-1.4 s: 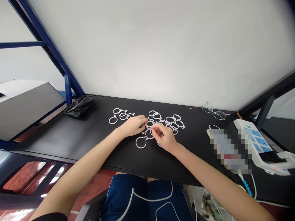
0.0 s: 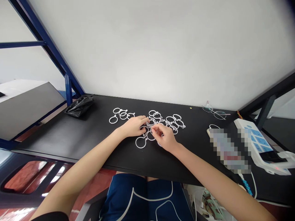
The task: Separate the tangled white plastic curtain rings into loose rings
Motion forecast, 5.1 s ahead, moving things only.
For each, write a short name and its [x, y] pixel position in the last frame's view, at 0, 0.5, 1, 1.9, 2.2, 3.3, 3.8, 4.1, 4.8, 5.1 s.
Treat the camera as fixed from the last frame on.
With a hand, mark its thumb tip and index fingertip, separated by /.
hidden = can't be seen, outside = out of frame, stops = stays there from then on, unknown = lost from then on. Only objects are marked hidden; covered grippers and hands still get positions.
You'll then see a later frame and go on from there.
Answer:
white plastic curtain ring: [143, 130] [142, 129] [142, 129] [141, 123] [141, 131] [143, 123] [145, 125] [144, 124] [146, 126] [146, 125]
left hand: [143, 127]/[149, 124] [142, 126]/[149, 124] [141, 126]/[148, 124] [145, 116]/[145, 117] [145, 117]/[145, 116] [142, 120]/[141, 120] [149, 126]/[146, 124] [149, 125]/[149, 120] [151, 126]/[151, 125] [151, 125]/[152, 124]
right hand: [154, 130]/[152, 132] [147, 138]/[147, 135] [146, 142]/[145, 141] [153, 130]/[151, 134] [153, 130]/[151, 134] [153, 130]/[151, 133] [149, 132]/[151, 132] [150, 131]/[151, 129] [152, 130]/[151, 131] [153, 129]/[151, 128]

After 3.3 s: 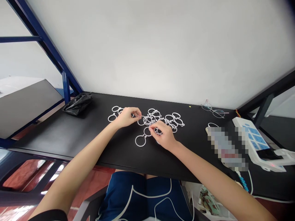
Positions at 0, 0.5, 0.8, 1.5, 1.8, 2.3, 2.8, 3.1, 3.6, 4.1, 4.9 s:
white plastic curtain ring: [142, 121] [144, 123] [143, 122] [145, 124] [145, 123] [148, 120] [146, 122] stops
left hand: [141, 118]/[140, 118] [148, 124]/[145, 122] [148, 123]/[148, 118] [150, 124]/[150, 123] [150, 123]/[151, 122] [145, 113]/[149, 114] [152, 127]/[148, 120] [152, 127]/[149, 120] [153, 126]/[150, 121] [153, 125]/[152, 124] [153, 125]/[151, 125]
right hand: [152, 128]/[150, 131] [148, 130]/[150, 130] [149, 129]/[150, 127] [151, 128]/[150, 129] [152, 127]/[150, 126] [154, 124]/[153, 125] [153, 126]/[150, 124] [153, 126]/[152, 127] [155, 125]/[154, 131] stops

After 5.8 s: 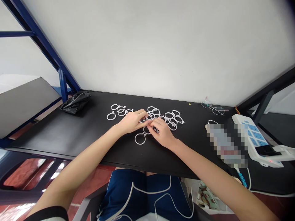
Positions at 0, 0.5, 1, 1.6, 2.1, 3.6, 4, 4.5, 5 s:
white plastic curtain ring: [140, 139] [140, 139] [139, 141] [142, 138] [138, 138] [140, 129] [140, 126] [145, 120] [144, 123]
left hand: [150, 121]/[146, 119] [150, 121]/[146, 119] [148, 119]/[145, 120] [146, 120]/[144, 121] [145, 119]/[143, 120] [135, 115]/[133, 117] [133, 114]/[133, 117] [151, 124]/[150, 117] [147, 121]/[147, 122]
right hand: [149, 126]/[150, 130] [147, 129]/[149, 130] [143, 143]/[143, 137] [145, 138]/[141, 139] [143, 142]/[140, 141] [148, 130]/[144, 132] [148, 129]/[145, 129] [151, 124]/[150, 126] [149, 127]/[149, 127]

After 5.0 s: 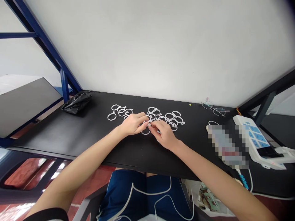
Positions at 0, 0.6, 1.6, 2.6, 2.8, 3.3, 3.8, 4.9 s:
white plastic curtain ring: [144, 123] [143, 125] [141, 124] [141, 119] [142, 118] hidden hidden hidden
white plastic curtain ring: [146, 130] [146, 130] [146, 130] [143, 133] [143, 134] [145, 133] [147, 137] [139, 135]
left hand: [148, 122]/[147, 123] [144, 124]/[146, 125] [148, 125]/[145, 121] [147, 117]/[145, 117] [147, 117]/[146, 115] [146, 116]/[146, 116] [135, 107]/[134, 109] [127, 109]/[127, 112]
right hand: [150, 127]/[149, 128] [149, 131]/[148, 133] [149, 129]/[148, 129] [143, 141]/[142, 140] [144, 138]/[143, 141] [144, 137]/[144, 140] [142, 140]/[146, 141] [145, 139]/[138, 139]

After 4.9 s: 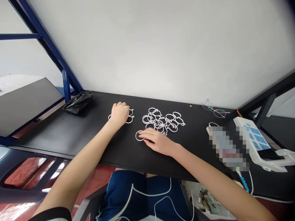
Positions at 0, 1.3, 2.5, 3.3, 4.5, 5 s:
white plastic curtain ring: [140, 136] [145, 124] [146, 123] [145, 123] [137, 114] hidden
left hand: [128, 110]/[127, 113] [152, 130]/[149, 121] [150, 127]/[148, 123] [151, 131]/[148, 124] [147, 118]/[137, 113] [134, 111]/[127, 112]
right hand: [145, 140]/[138, 140] [151, 129]/[148, 132] [152, 129]/[149, 131] [151, 131]/[150, 134] [149, 131]/[149, 131] [151, 131]/[148, 132]

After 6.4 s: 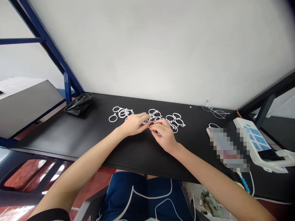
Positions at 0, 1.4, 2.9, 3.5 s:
white plastic curtain ring: [147, 122] [147, 123] [148, 127] [146, 129]
left hand: [150, 122]/[151, 119] [150, 122]/[153, 120] [154, 131]/[150, 128] [149, 128]/[146, 132]
right hand: [153, 128]/[149, 131] [155, 126]/[152, 128] [154, 128]/[154, 132] [152, 131]/[153, 137]

